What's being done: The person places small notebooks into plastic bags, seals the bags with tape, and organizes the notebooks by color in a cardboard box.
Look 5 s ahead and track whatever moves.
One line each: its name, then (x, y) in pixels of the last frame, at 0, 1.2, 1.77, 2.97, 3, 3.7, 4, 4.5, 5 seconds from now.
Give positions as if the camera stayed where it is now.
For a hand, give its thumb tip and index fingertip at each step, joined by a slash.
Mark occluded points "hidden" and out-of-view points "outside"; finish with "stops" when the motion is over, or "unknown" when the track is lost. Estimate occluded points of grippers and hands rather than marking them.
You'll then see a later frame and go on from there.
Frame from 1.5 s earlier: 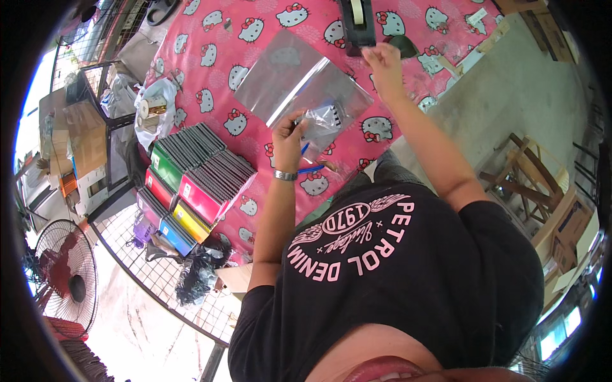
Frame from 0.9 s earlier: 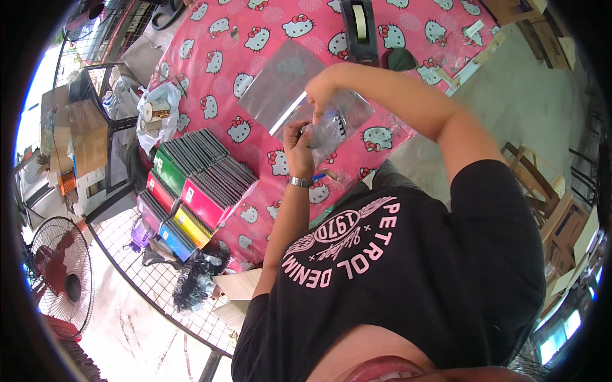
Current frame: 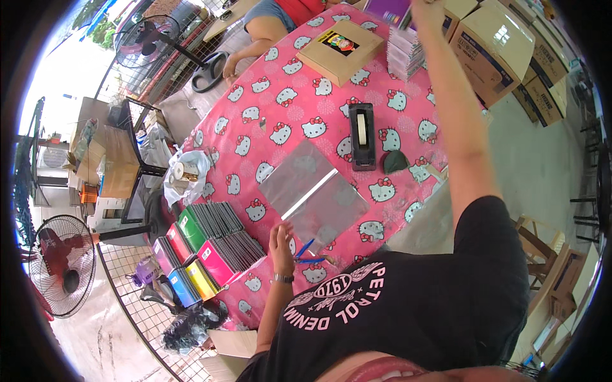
plastic-wrapped notebook pack: (390, 10) (393, 30) stops
stack of small spiral notebooks: hidden hidden hidden (220, 303) (224, 304) (237, 318) (240, 316) (229, 322) (260, 319)
left hand: (280, 228)/(285, 223) (250, 281)/(256, 276) (170, 254)/(166, 257) (210, 311)/(214, 298) (215, 308)/(218, 298) (235, 321)/(237, 312) (238, 318)/(240, 311) (224, 340)/(224, 317) (245, 330)/(250, 313)
right hand: outside (368, 14)/(392, 3) (184, 236)/(186, 224) (197, 266)/(189, 237) (204, 259)/(199, 229) (206, 269)/(198, 252) (196, 264)/(186, 255) (201, 316)/(188, 304) (211, 327)/(210, 327)

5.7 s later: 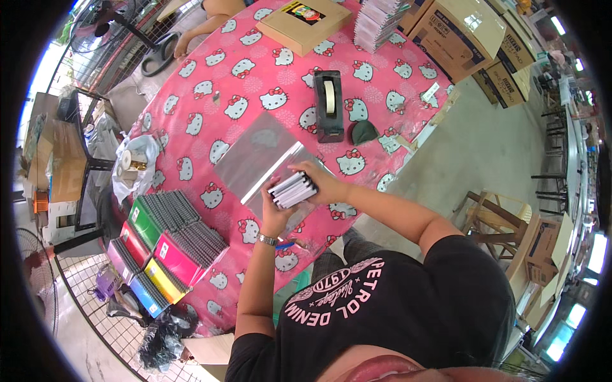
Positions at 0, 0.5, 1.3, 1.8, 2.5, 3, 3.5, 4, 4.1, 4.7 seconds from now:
stack of small spiral notebooks: (292, 190) (291, 191) (276, 178) (272, 170) stops
clear plastic wrapping sheet: (268, 164) (268, 164) (268, 164) (268, 164) (268, 164) (275, 177) (273, 177) (278, 171) stops
blue-handled pliers: (285, 244) (285, 244) (285, 244) (285, 244) (285, 244) (275, 248) (266, 243) stops
left hand: (299, 205)/(276, 179) (298, 204)/(276, 184) (275, 191)/(258, 169) (262, 181)/(258, 178) (272, 221)/(261, 216) (275, 244)/(270, 239) (279, 216)/(269, 205) (269, 196)/(261, 185) (303, 195)/(293, 175) (311, 189)/(291, 169)
right hand: (305, 200)/(290, 166) (298, 202)/(293, 174) (275, 179)/(289, 157) (281, 144)/(296, 144) (294, 222)/(293, 216) (287, 222)/(289, 216) (281, 222)/(276, 213) (305, 143)/(300, 139) (307, 144)/(301, 139) (261, 155)/(259, 155)

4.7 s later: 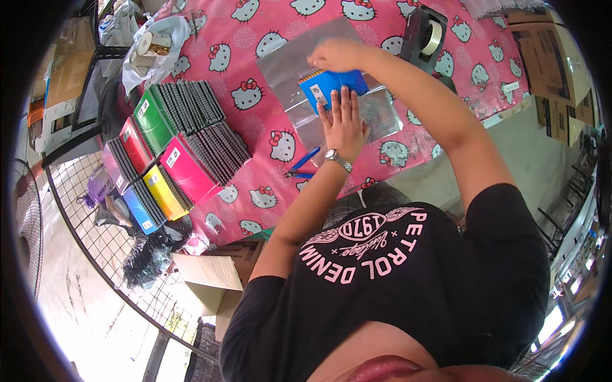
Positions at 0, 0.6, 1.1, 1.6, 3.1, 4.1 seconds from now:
left hand: (364, 121)/(351, 92) (342, 108)/(344, 93) (309, 79)/(310, 67) (286, 104)/(288, 92) (332, 96)/(319, 76) (331, 107)/(333, 88)
right hand: (320, 65)/(314, 64) (319, 50)/(318, 46) (341, 85)/(339, 80) (334, 85)/(330, 80) (420, 74)/(418, 76) (342, 84)/(339, 72)

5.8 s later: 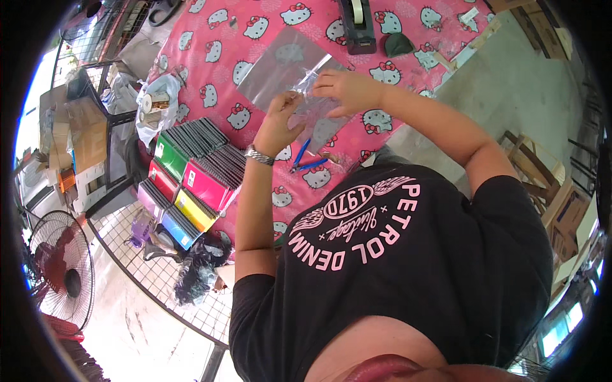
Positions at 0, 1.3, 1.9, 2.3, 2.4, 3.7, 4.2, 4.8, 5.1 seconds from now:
stack of small spiral notebooks: (312, 103) (307, 94) (309, 91) (297, 112) (286, 118) (315, 119) (314, 119) (318, 130) (313, 125)
clear plastic wrapping sheet: (310, 99) (304, 93) (308, 91) (297, 112) (284, 120) (310, 113) (311, 111) (315, 126) (310, 122)
left hand: (301, 113)/(305, 101) (298, 102)/(290, 90) (300, 98)/(291, 87) (299, 135)/(301, 131) (316, 147)/(316, 138) (298, 113)/(302, 102) (304, 112)/(303, 103) (307, 136)/(306, 117) (305, 124)/(299, 117)
right hand: (328, 107)/(314, 94) (359, 64)/(360, 67) (307, 88)/(308, 69) (302, 120)/(272, 107) (305, 121)/(270, 101) (312, 107)/(305, 92) (315, 108)/(310, 94) (323, 127)/(314, 115) (314, 115)/(317, 111)

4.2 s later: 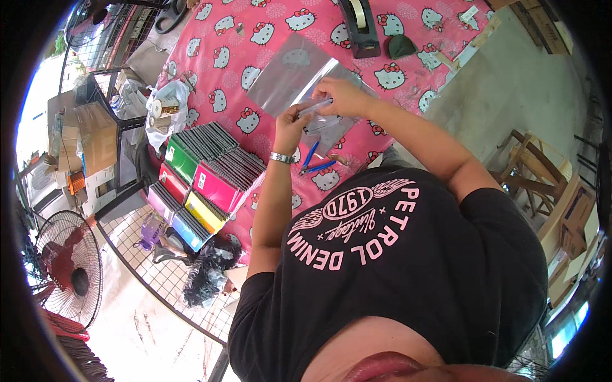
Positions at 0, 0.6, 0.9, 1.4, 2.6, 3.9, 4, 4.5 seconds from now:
stack of small spiral notebooks: (321, 120) (326, 132) (322, 127) (321, 115) (322, 110) hidden hidden hidden
clear plastic wrapping sheet: (318, 114) (322, 128) (317, 124) (319, 113) (325, 108) hidden hidden hidden
left hand: (311, 115)/(310, 106) (314, 138)/(313, 119) (313, 126)/(306, 120) (313, 120)/(305, 112) (308, 109)/(306, 99) (323, 178)/(317, 173) (324, 178)/(318, 173) (194, 239)/(188, 235)
right hand: (322, 110)/(317, 96) (330, 129)/(321, 117) (321, 117)/(324, 113) (367, 39)/(370, 42) (339, 104)/(329, 87) unknown

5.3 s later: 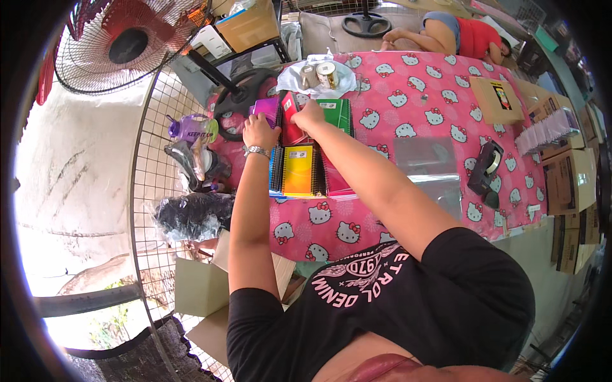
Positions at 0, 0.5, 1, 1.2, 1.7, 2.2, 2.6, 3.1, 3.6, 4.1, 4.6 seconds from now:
stack of small spiral notebooks: hidden (301, 170) (321, 216) (320, 226) (305, 233) (307, 243) (338, 245) (433, 195) (423, 199) (423, 197) (421, 176)
left hand: (278, 128)/(263, 118) (284, 174)/(285, 163) (310, 216)/(293, 209) (306, 231)/(300, 221) (294, 236)/(296, 229) (280, 243)/(291, 231) (309, 244)/(331, 233) (428, 209)/(430, 181) (426, 211)/(423, 185) (420, 209)/(421, 183) (401, 206)/(400, 170)
right hand: (294, 117)/(307, 107) (326, 114)/(344, 105) (335, 165)/(346, 140) (341, 162)/(353, 147) (298, 163)/(308, 146) (263, 173)/(277, 140) (347, 240)/(344, 202) (432, 208)/(444, 183) (425, 210)/(433, 187) (427, 207)/(438, 182) (433, 166)/(436, 180)

